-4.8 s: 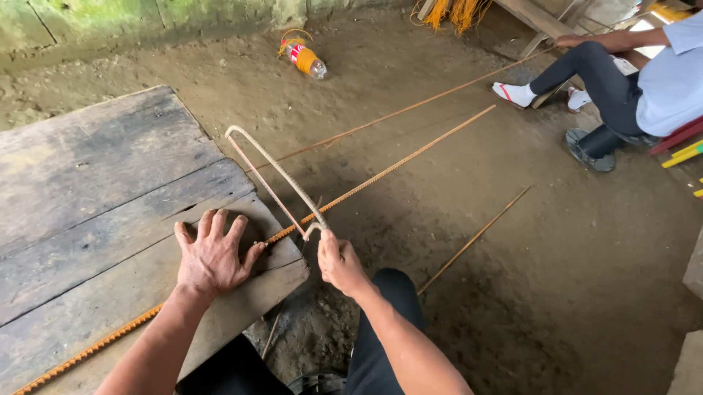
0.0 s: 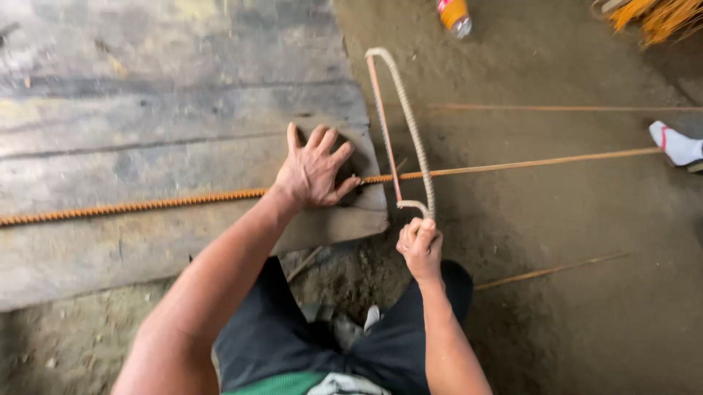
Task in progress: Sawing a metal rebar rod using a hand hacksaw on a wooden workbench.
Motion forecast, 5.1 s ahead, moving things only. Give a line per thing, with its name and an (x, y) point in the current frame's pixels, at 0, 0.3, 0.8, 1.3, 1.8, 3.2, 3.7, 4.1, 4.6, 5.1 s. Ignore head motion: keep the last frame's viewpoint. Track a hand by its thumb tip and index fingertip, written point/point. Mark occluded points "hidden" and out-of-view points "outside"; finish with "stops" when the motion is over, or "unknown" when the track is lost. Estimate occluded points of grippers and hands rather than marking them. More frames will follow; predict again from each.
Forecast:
hacksaw with bent rebar frame: (404, 140) (404, 144) (413, 142) (412, 149) (399, 139) (418, 216) (401, 130) (423, 223) (416, 209) (405, 150)
left hand: (356, 178)/(349, 147) (357, 180)/(348, 151) (347, 164)/(340, 152) (337, 164)/(334, 151) (335, 164)/(333, 147) (330, 152)/(330, 132) stops
right hand: (426, 214)/(419, 239) (423, 221)/(414, 249) (436, 224)/(418, 250) (426, 227)/(412, 248) (404, 223)/(399, 229) (436, 305)/(435, 327) (432, 213)/(413, 237) (451, 317)/(442, 333) (448, 301)/(434, 322) (430, 241)/(418, 265)

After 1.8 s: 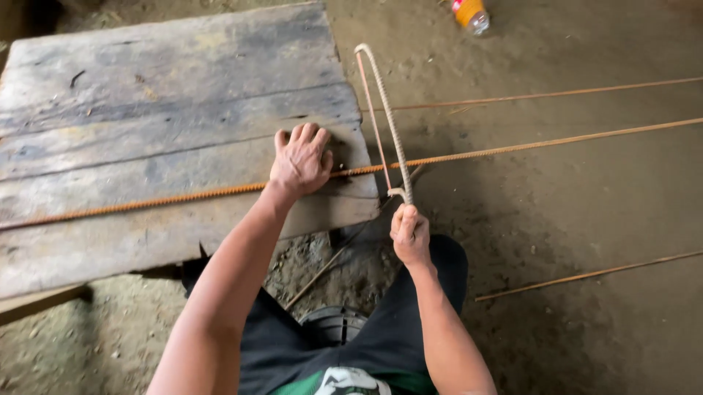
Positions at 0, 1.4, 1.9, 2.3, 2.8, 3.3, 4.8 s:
hacksaw with bent rebar frame: (388, 129) (409, 201) (379, 118) (420, 212) (408, 195) (388, 137) (421, 222)
left hand: (327, 157)/(323, 142) (319, 146)/(319, 128) (322, 144)/(319, 125) (319, 147)/(315, 123) (316, 148)/(317, 127) stops
right hand: (399, 211)/(396, 218) (425, 286)/(426, 310) (411, 192)/(400, 220) (448, 302)/(440, 320) (437, 282)/(427, 306) (414, 222)/(407, 248) (452, 315)/(437, 336)

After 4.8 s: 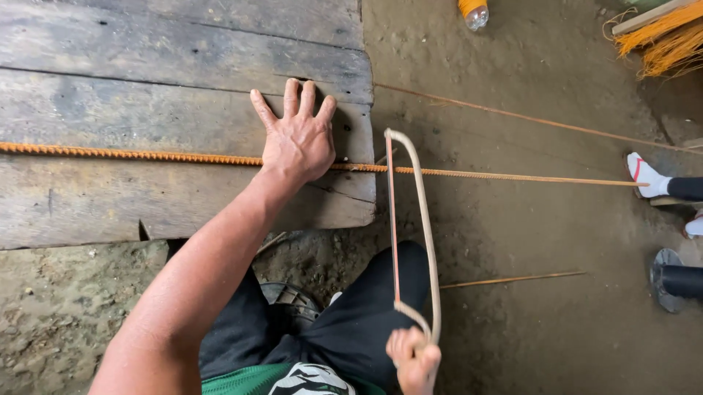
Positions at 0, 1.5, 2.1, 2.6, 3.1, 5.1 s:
hacksaw with bent rebar frame: (414, 235) (421, 240) (413, 181) (411, 122) (400, 197) (407, 174)
left hand: (321, 131)/(327, 106) (323, 132)/(329, 105) (333, 132)/(333, 107) (335, 131)/(334, 106) (339, 134)/(339, 110) (344, 132)/(338, 100)
right hand: (433, 340)/(410, 353) (418, 345)/(417, 362) (444, 267)/(423, 295) (424, 195)/(406, 231) (417, 292)/(415, 305) (419, 264)/(398, 251)

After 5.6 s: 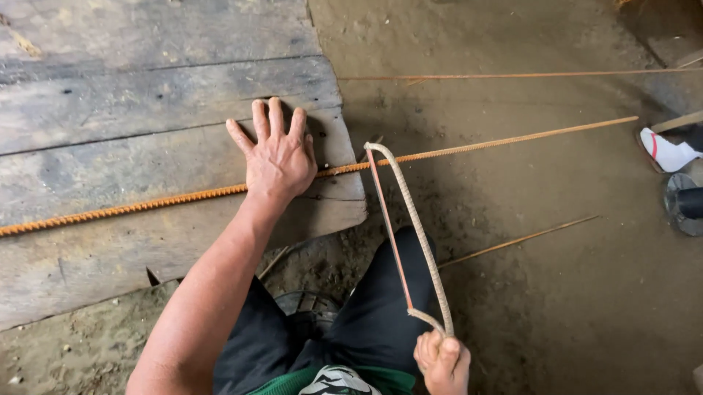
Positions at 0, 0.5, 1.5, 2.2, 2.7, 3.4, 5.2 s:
hacksaw with bent rebar frame: (409, 241) (388, 158) (393, 166) (383, 127) (382, 109) (384, 111) (374, 102)
left hand: (306, 142)/(298, 114) (303, 142)/(294, 117) (304, 145)/(294, 118) (305, 144)/(295, 117) (337, 187)/(328, 162) (342, 180)/(339, 168) (325, 173)/(333, 169)
right hand: (435, 331)/(434, 341) (398, 253)/(397, 258) (416, 263)/(394, 255) (409, 226)/(400, 254) (410, 185)/(391, 222) (410, 202)/(382, 206) (386, 216)/(394, 216)

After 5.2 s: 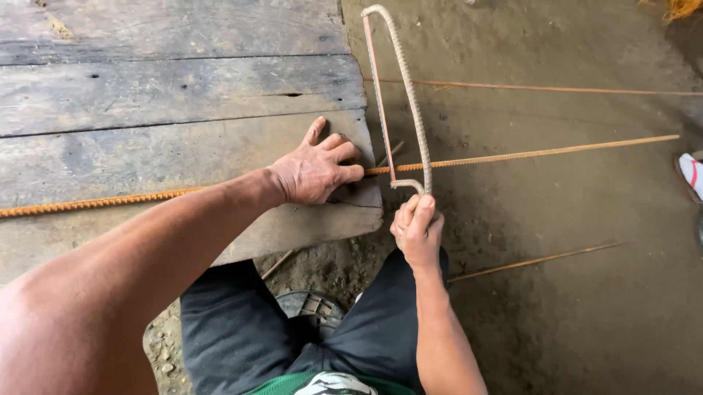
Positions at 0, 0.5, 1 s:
hacksaw with bent rebar frame: (401, 108) (409, 178) (425, 251)
right hand: (403, 226)/(411, 227) (409, 284)/(416, 298) (437, 353)/(435, 361)

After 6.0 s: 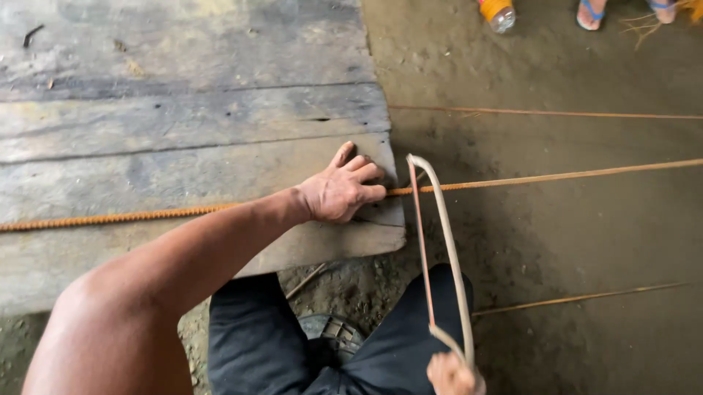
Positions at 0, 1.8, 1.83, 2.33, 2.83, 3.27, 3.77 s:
hacksaw with bent rebar frame: (440, 257) (438, 229) (440, 241) (443, 246) (435, 244) (434, 248) (434, 268)
right hand: (447, 363)/(446, 363) (469, 325)/(461, 333) (467, 332)/(458, 339) (474, 357)/(471, 358) (461, 356)/(462, 381) (458, 353)/(453, 373) (444, 356)/(455, 361)

